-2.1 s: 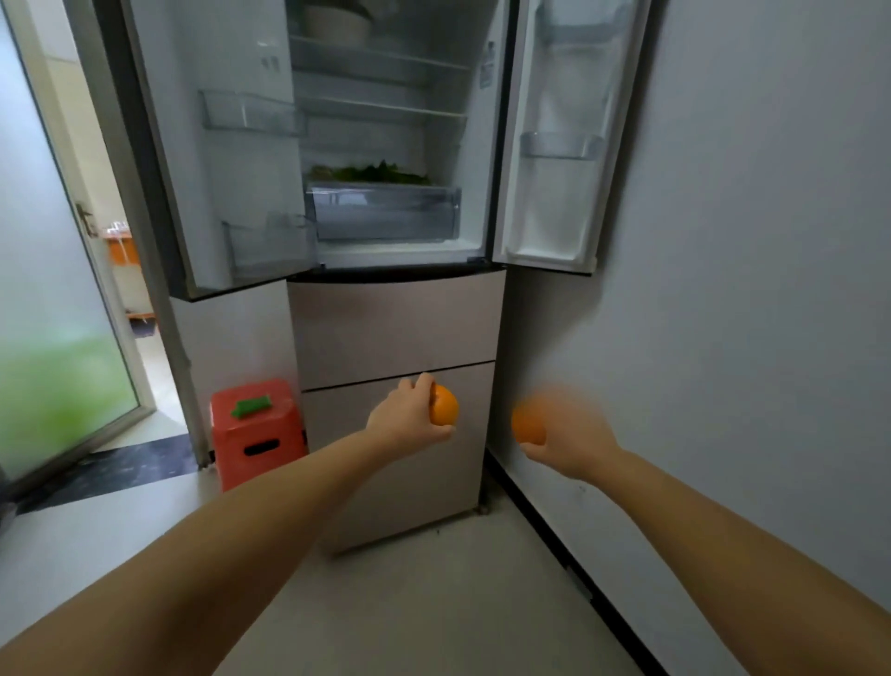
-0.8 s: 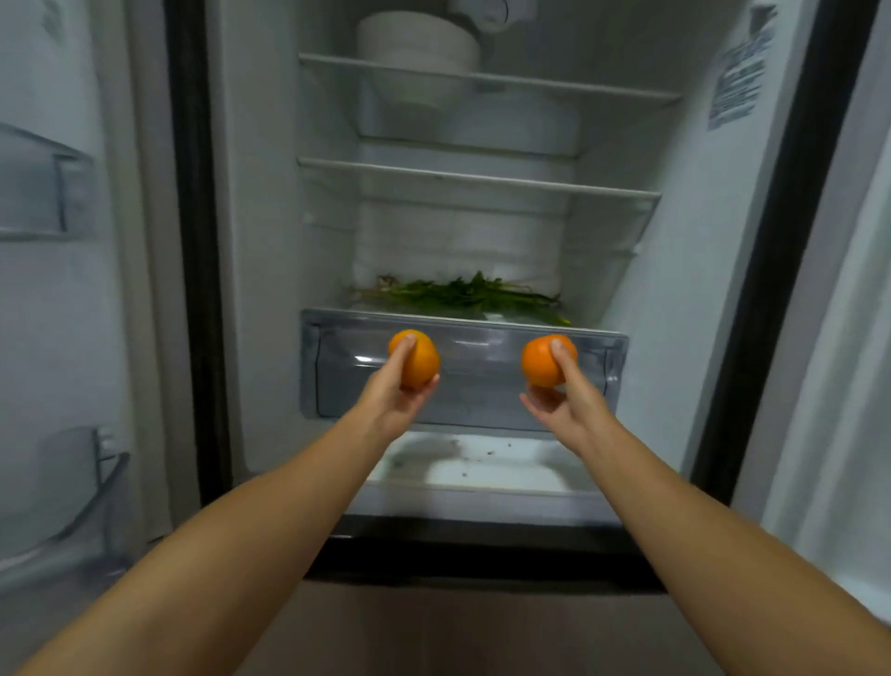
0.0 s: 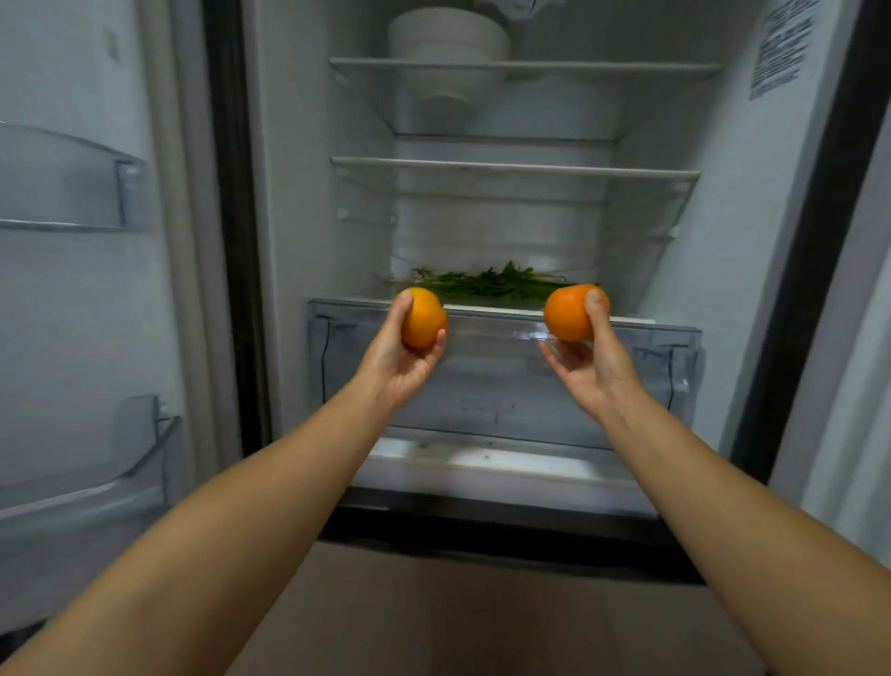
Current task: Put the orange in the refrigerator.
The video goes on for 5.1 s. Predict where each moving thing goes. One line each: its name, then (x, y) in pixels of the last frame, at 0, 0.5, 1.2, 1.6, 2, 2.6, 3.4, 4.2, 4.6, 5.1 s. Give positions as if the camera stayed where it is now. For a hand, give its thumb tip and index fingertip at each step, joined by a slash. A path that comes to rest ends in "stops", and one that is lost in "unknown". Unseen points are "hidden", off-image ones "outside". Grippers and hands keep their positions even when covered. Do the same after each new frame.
orange: (420, 318) (409, 346) (434, 301) (501, 309) (506, 376) (507, 371) hidden hidden hidden hidden
orange: (574, 314) (595, 340) (602, 321) (572, 316) (554, 388) (554, 380) (486, 399) hidden hidden hidden
clear plastic fridge drawer: (498, 379) (505, 402) (505, 425) (505, 425) (505, 425) (505, 425) (505, 425) hidden hidden hidden
left hand: (413, 293)/(421, 308) (399, 316)/(411, 333) (438, 278)/(439, 290) (517, 321)/(509, 293) (515, 384)/(516, 363) (516, 377)/(514, 357) (424, 345)/(416, 340) unknown
right hand: (582, 297)/(570, 311) (602, 320)/(598, 339) (604, 294)/(579, 309) (561, 334)/(556, 308) (557, 394)/(549, 370) (545, 366)/(540, 346) (455, 337)/(451, 313) outside unknown

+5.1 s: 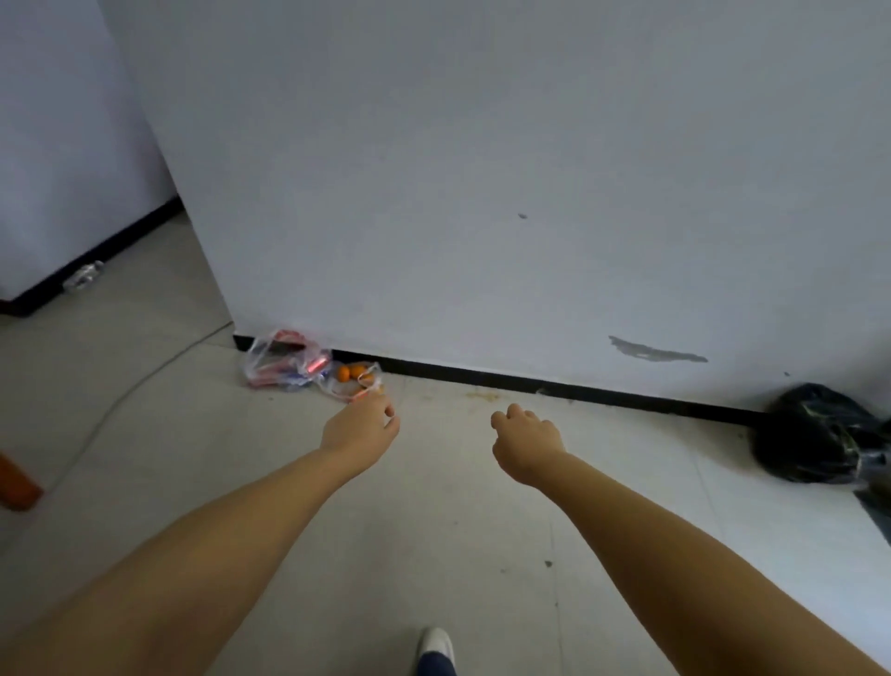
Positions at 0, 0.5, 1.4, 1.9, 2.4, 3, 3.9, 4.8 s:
orange: (344, 374) (344, 374) (344, 374) hidden hidden (334, 362) (379, 248) outside
orange: (358, 394) (358, 394) (358, 394) (358, 394) (353, 400) (351, 363) (401, 270) outside
left hand: (394, 415)/(390, 421) (303, 312)/(304, 317) (322, 334)/(320, 337) (352, 370)/(354, 371) (344, 376)/(350, 370) (336, 366)/(337, 355) (378, 253)/(388, 246) outside
right hand: (504, 434)/(497, 420) (385, 320)/(384, 318) (350, 347)/(350, 349) (355, 386)/(358, 384) (351, 398)/(353, 392) (343, 368)/(361, 355) (387, 274)/(418, 266) outside

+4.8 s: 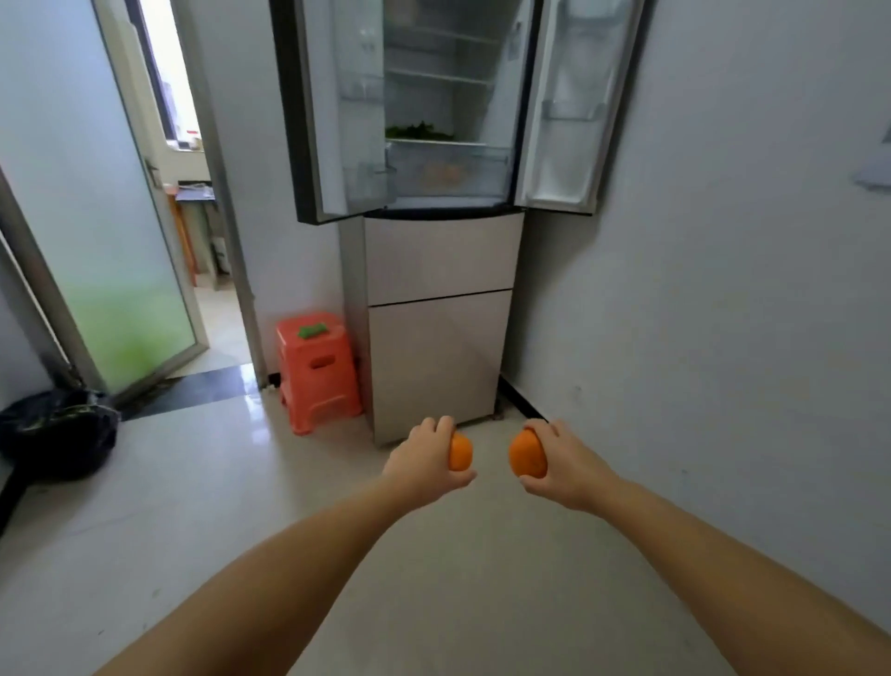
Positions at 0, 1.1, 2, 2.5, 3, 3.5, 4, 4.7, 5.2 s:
orange: (458, 452) (478, 179) (411, 154) (404, 185) (402, 180) (415, 165) hidden hidden hidden
orange: (528, 453) (507, 186) (430, 157) (415, 178) (419, 173) (427, 162) (427, 162) hidden hidden
left hand: (477, 470)/(453, 429) (486, 190)/(477, 173) (420, 161)/(413, 155) (407, 188)/(403, 179) (413, 178)/(408, 168) (419, 149)/(411, 145) (437, 155)/(428, 157) (366, 374)/(357, 384) (308, 638)/(296, 660)
right hand: (516, 479)/(525, 422) (500, 197)/(505, 173) (432, 165)/(424, 156) (417, 183)/(411, 178) (419, 175)/(408, 161) (434, 152)/(431, 150) (440, 155)/(436, 155) (372, 352)/(355, 356) (306, 563)/(276, 580)

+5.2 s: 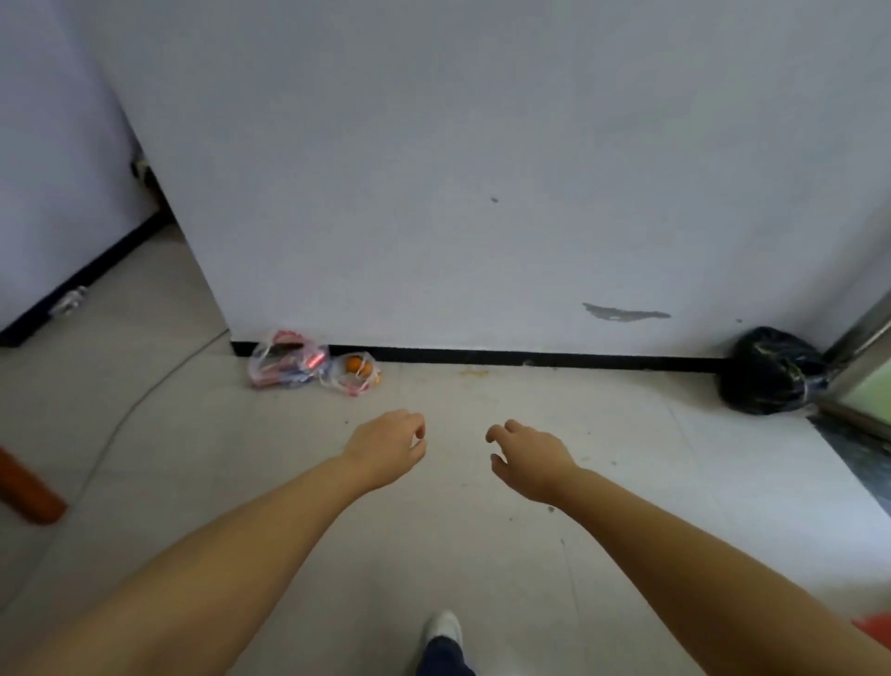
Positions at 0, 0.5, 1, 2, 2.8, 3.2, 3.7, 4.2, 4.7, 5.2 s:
orange: (354, 364) (354, 364) (354, 364) (353, 357) (356, 364) (332, 332) (324, 265) (337, 217) (377, 247) (370, 510)
orange: (365, 369) (365, 369) (365, 369) (363, 360) (367, 368) (356, 339) (352, 280) (369, 252) (382, 307) (320, 669)
left hand: (426, 434)/(421, 431) (303, 324)/(300, 329) (271, 263)/(270, 271) (350, 363)/(353, 362) (352, 370)/(361, 358) (329, 338)/(338, 326) (321, 272)/(331, 261) (331, 225)/(352, 211) (361, 256)/(398, 236) (323, 511)/(408, 508)
right hand: (489, 447)/(488, 429) (374, 331)/(374, 326) (323, 285)/(326, 285) (353, 364)/(354, 360) (360, 368)/(367, 358) (345, 338)/(359, 328) (341, 278)/(356, 269) (350, 245)/(375, 235) (351, 289)/(388, 278) (271, 576)/(321, 645)

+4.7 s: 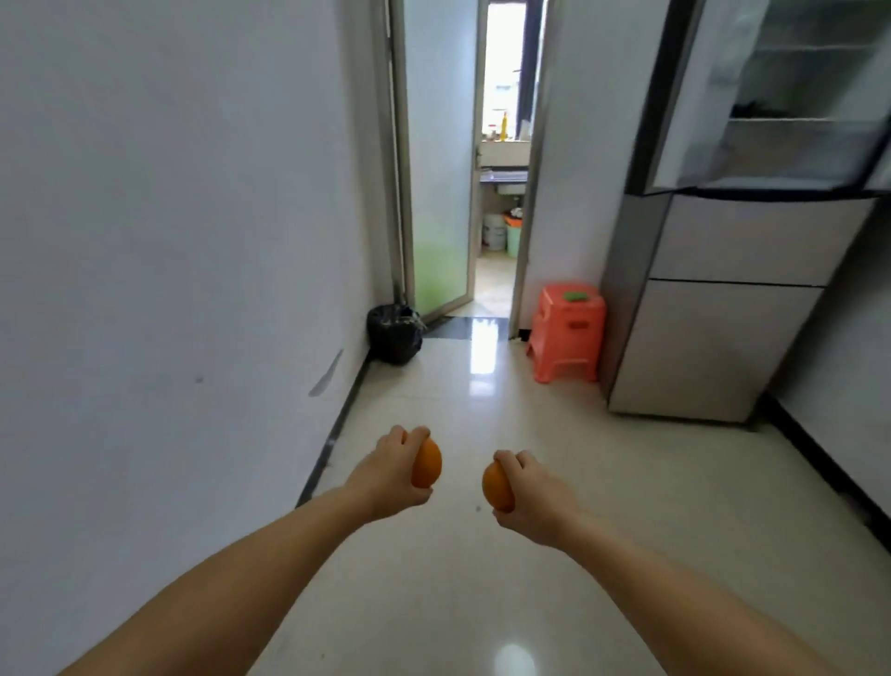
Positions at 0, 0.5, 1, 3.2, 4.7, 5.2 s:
orange: (425, 463) (791, 425) (815, 307) (717, 176) hidden hidden
orange: (498, 485) outside outside (744, 159) hidden hidden
left hand: (435, 489)/(428, 427) (814, 451)/(793, 393) (828, 322)/(823, 289) (719, 173)/(719, 168) (762, 129)/(756, 131) (701, 253)/(695, 259)
right hand: (492, 509)/(495, 450) (871, 477)/(882, 427) (868, 329)/(885, 297) (741, 169)/(728, 167) (779, 131)/(770, 127) (716, 244)/(702, 244)

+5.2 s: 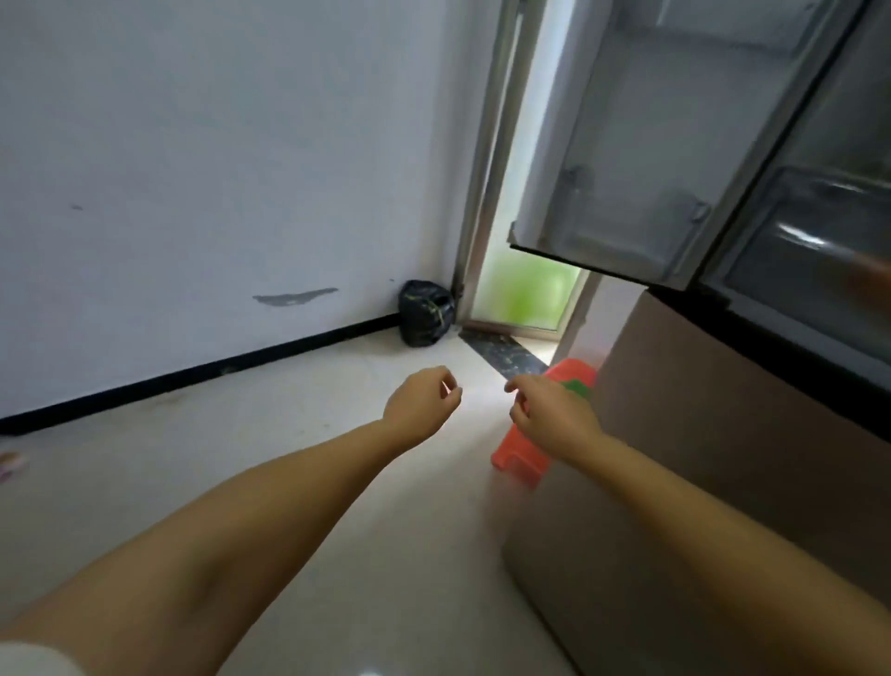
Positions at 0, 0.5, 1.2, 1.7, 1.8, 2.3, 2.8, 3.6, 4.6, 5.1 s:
orange: hidden (20, 454) (20, 454) (20, 454) (20, 454) (20, 454) (18, 452) (6, 429) outside outside
left hand: (459, 385)/(454, 390) outside outside outside outside outside (8, 440)/(13, 442) (2, 425)/(5, 418) outside outside
right hand: (515, 396)/(504, 378) (87, 409)/(104, 407) outside outside outside outside (23, 452)/(14, 449) (35, 433)/(26, 430) outside outside

